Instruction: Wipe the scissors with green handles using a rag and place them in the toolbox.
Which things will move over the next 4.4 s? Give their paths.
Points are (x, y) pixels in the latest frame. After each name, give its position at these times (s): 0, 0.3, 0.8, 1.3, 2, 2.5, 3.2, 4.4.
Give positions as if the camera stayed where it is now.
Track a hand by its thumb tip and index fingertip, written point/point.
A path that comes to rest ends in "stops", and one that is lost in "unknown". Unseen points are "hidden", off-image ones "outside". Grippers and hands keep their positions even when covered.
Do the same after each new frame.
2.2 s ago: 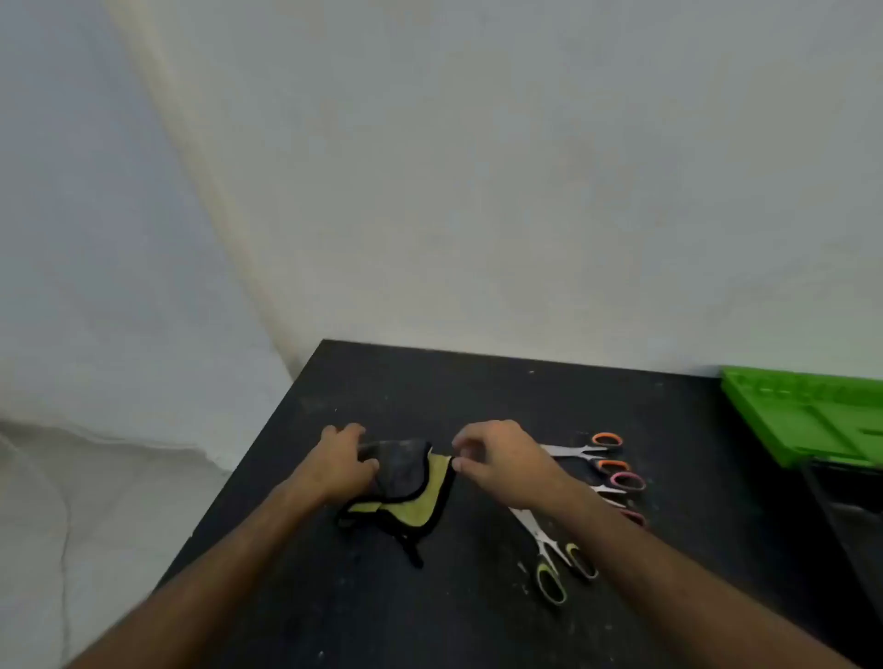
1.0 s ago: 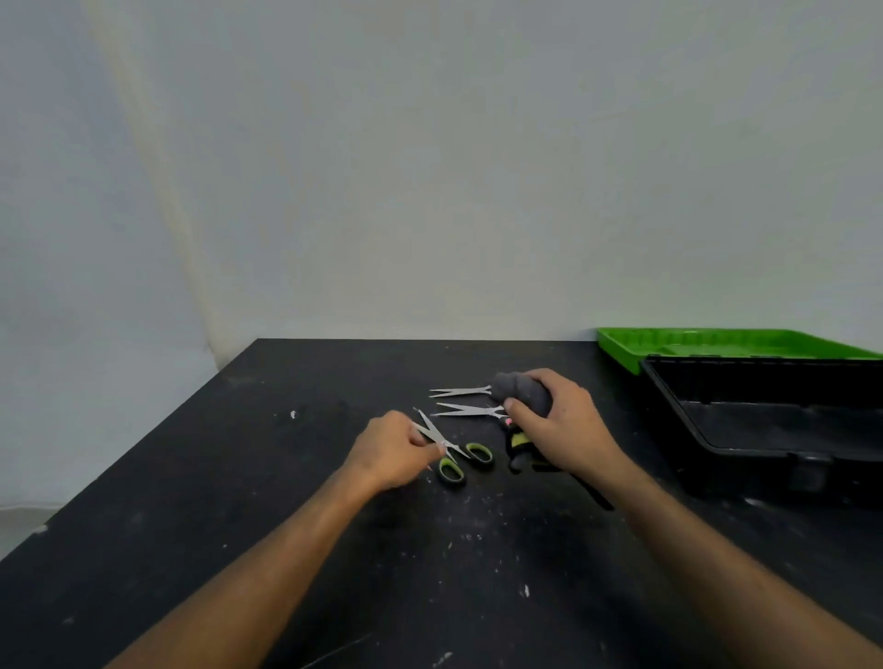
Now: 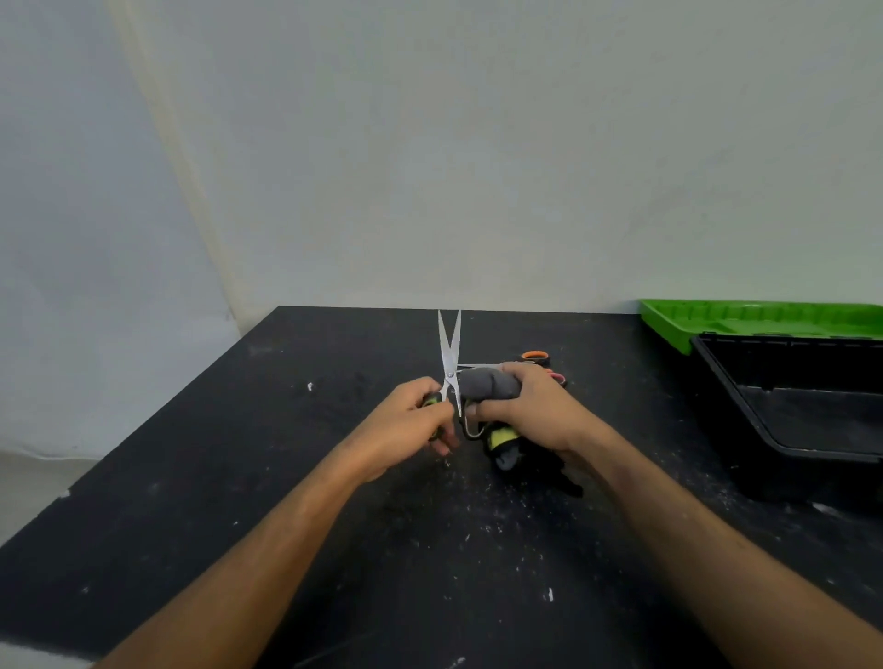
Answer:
grey and yellow rag: (494, 393) (491, 389) (488, 390) (496, 381) (490, 417) (518, 390) (478, 405) (516, 398)
green-handled scissors: (451, 379) (459, 370) (446, 380) (444, 386) (457, 397) (454, 399) (452, 396) (447, 386)
left hand: (444, 417)/(452, 415) (442, 406)/(458, 401) (461, 403)/(449, 404) (459, 406)/(427, 414) (464, 419)/(433, 424) (469, 421)/(426, 425) (463, 430)/(434, 429) (456, 394)/(448, 413)
right hand: (470, 414)/(471, 392) (476, 409)/(478, 387) (468, 406)/(469, 385) (479, 379)/(487, 370) (471, 384)/(491, 384) (504, 351)/(523, 362) (459, 404)/(462, 391) (500, 366)/(514, 366)

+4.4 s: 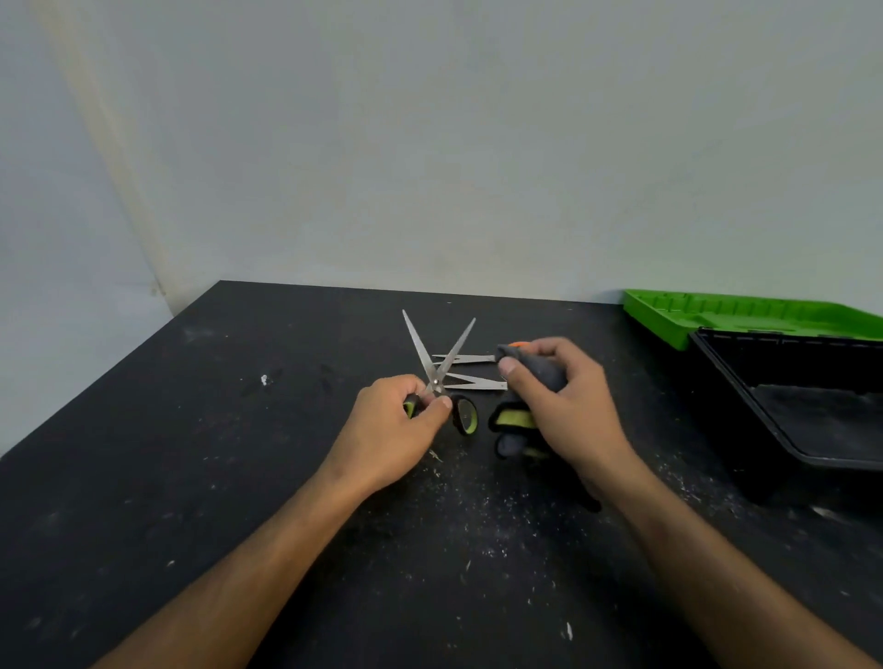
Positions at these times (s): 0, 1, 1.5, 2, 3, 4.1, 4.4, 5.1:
grey and yellow rag: (521, 400) (507, 419) (488, 422) (500, 424) (501, 416) (540, 370) (492, 405) (491, 390)
green-handled scissors: (436, 383) (457, 359) (439, 355) (440, 357) (445, 376) (461, 405) (453, 392) (450, 404)
left hand: (450, 395)/(440, 417) (412, 363)/(459, 386) (448, 376)/(471, 375) (431, 382)/(433, 377) (462, 413)/(447, 404) (465, 445)/(446, 433) (462, 439)/(443, 422) (460, 446)/(439, 426)
right hand: (504, 363)/(518, 363) (475, 394)/(483, 378) (463, 390)/(459, 373) (463, 398)/(471, 383) (491, 372)/(488, 375) (519, 345)/(531, 345) (467, 398)/(473, 386) (497, 382)/(489, 338)

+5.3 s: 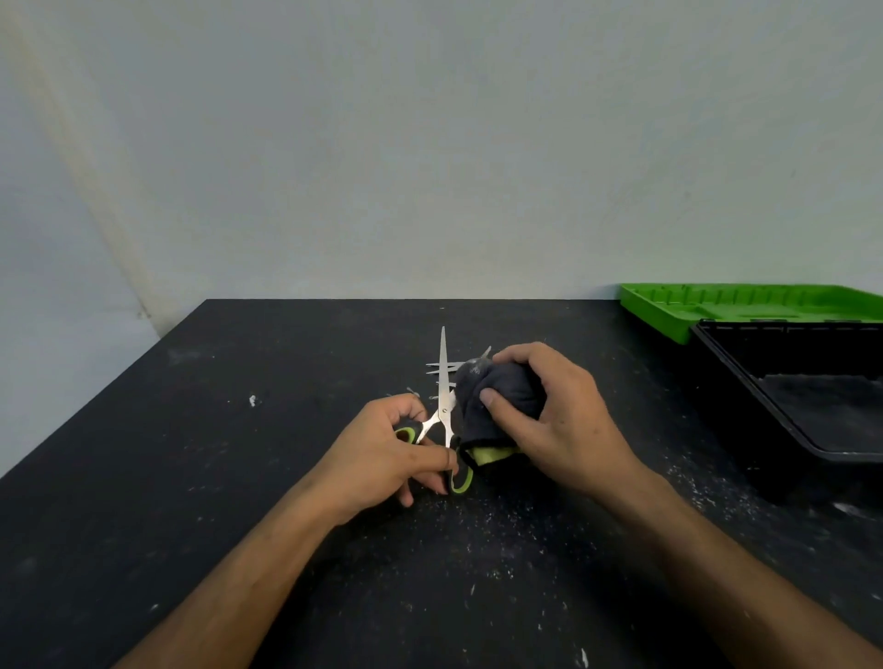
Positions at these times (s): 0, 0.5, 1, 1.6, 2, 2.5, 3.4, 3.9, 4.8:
grey and yellow rag: (497, 403) (522, 426) (523, 406) (492, 420) (501, 411) (489, 416) (509, 390) (492, 399) (529, 360)
green-handled scissors: (443, 414) (444, 411) (445, 411) (455, 415) (456, 420) (448, 419) (452, 408) (455, 416) (462, 404)
right hand: (487, 392)/(494, 357) (510, 363)/(507, 359) (509, 375)/(508, 361) (491, 404)/(485, 392) (469, 383)/(463, 359) (454, 415)/(451, 390) (473, 365)/(474, 341) (454, 391)/(454, 365) (501, 326)/(510, 305)

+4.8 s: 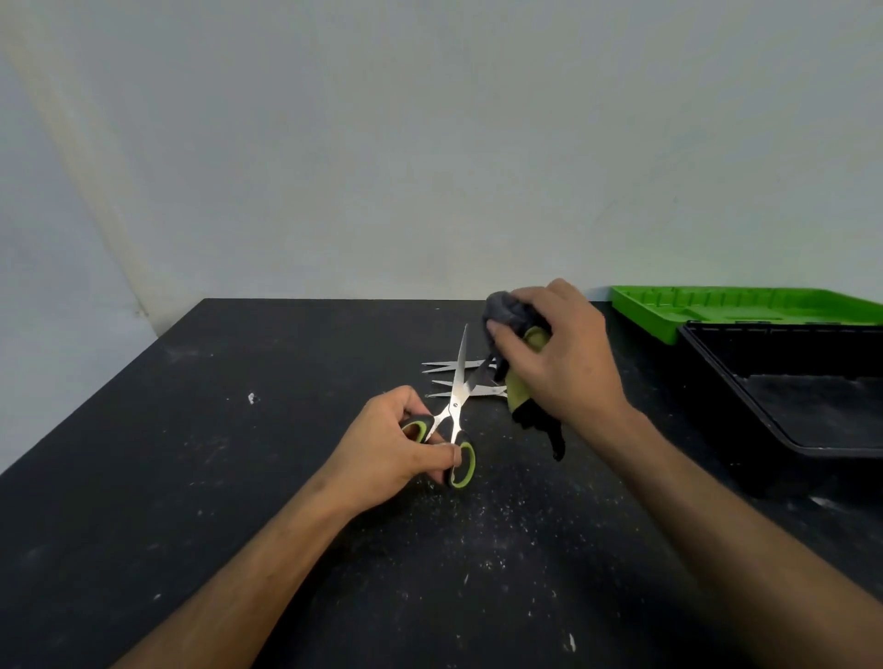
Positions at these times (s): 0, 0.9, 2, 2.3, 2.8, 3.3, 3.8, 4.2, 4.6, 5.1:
grey and yellow rag: (521, 359) (530, 387) (531, 436) (481, 419) (481, 404) (473, 427) (480, 421) (482, 417) (492, 445) (489, 428)
green-handled scissors: (457, 401) (452, 403) (443, 388) (433, 384) (426, 379) (413, 378) (414, 373) (400, 361) (387, 357) (396, 362)
left hand: (458, 455)/(429, 429) (458, 451)/(430, 430) (455, 430)/(432, 419) (432, 399)/(421, 410) (430, 389)/(413, 399) (420, 386)/(409, 400) (420, 380)/(407, 390) (406, 369)/(397, 380) (394, 361)/(385, 373) (401, 367)/(394, 373)
right hand: (494, 326)/(503, 306) (506, 355)/(514, 334) (497, 408)/(499, 383) (452, 414)/(443, 388) (469, 411)/(453, 386) (469, 458)/(446, 438) (460, 414)/(448, 387) (456, 405)/(445, 382) (466, 444)/(445, 421) (478, 420)/(450, 400)

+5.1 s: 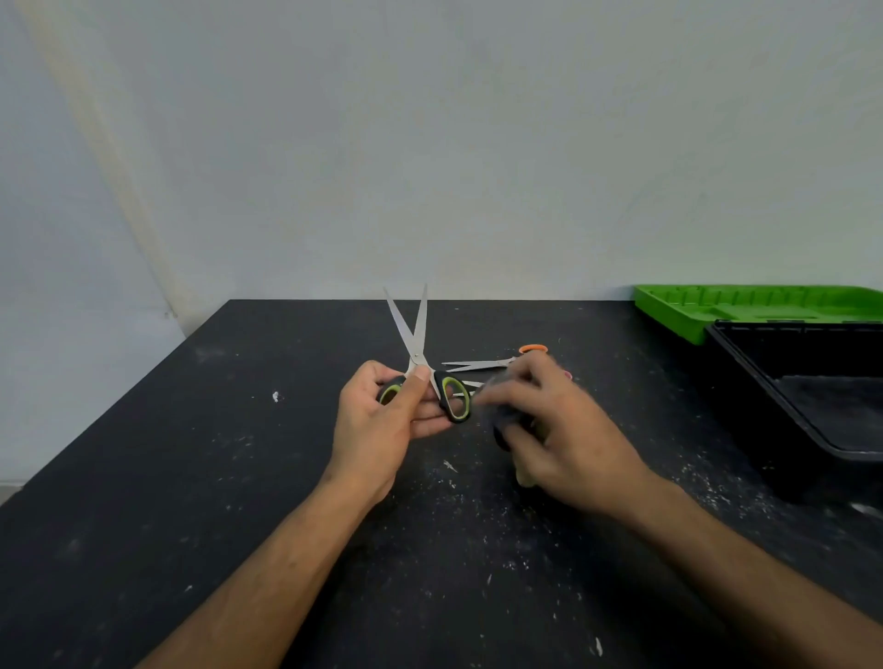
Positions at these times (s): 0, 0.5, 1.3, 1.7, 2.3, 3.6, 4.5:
grey and yellow rag: (512, 428) (495, 452) (518, 427) (475, 428) (478, 397) (509, 456) (502, 420)
green-handled scissors: (418, 361) (448, 363) (466, 363) (425, 373) (419, 375) (436, 373) (435, 384)
left hand: (423, 367)/(416, 372) (449, 372)/(435, 395) (456, 377)/(456, 371) (429, 377)/(454, 375) (420, 380)/(446, 376) (437, 379)/(465, 373) (434, 382)/(460, 395)
right hand: (501, 420)/(473, 399) (468, 397)/(456, 379) (485, 389)/(505, 405) (443, 435)/(445, 407) (470, 421)/(444, 386) (475, 381)/(470, 412) (485, 439)/(469, 416)

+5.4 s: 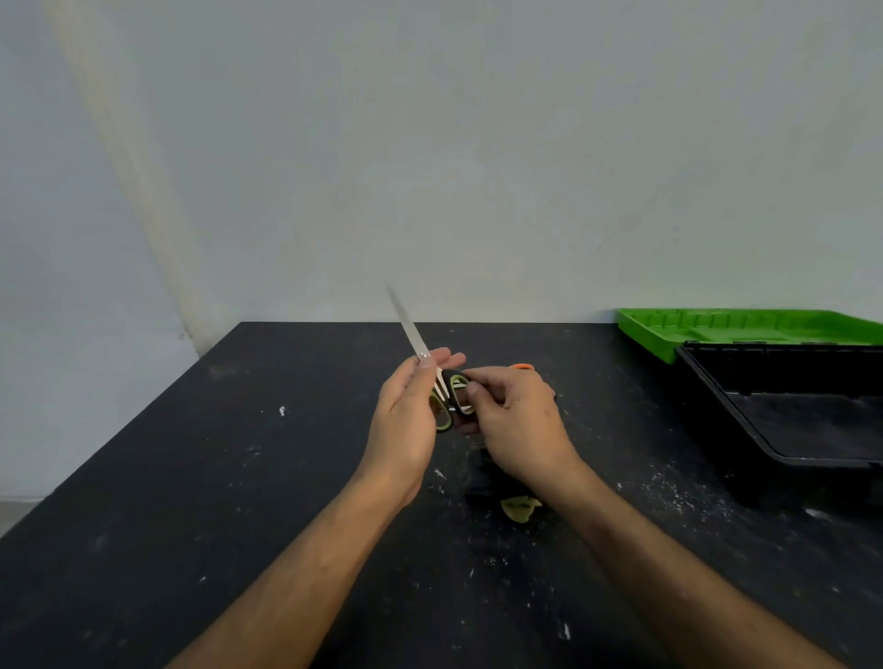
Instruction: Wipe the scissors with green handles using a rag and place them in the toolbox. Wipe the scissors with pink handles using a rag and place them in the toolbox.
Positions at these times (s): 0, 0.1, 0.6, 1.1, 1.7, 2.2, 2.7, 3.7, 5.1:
grey and yellow rag: (505, 494) (505, 494) (505, 494) (505, 494) (505, 494) (502, 475) (638, 443) (630, 468) (568, 442)
green-handled scissors: (429, 363) (452, 355) (772, 331) (793, 405) stops
pink-handled scissors: (523, 401) (523, 401) (523, 401) (523, 401) (523, 401) (523, 401) (531, 405) (506, 391) (439, 402)
left hand: (424, 358)/(451, 352) (449, 351)/(476, 343) (779, 396)/(804, 374) (783, 433)/(770, 421) (723, 420)/(716, 405) (500, 402)/(506, 403) (545, 399)/(547, 383) (538, 366)/(536, 355) (425, 376)/(435, 393)
right hand: (475, 381)/(444, 378) (496, 372)/(466, 363) (763, 360)/(763, 332) (815, 416)/(811, 382) (736, 360)/(732, 329) (512, 462)/(506, 450) (637, 400)/(636, 422) (554, 386)/(555, 407) (512, 373)/(531, 413)

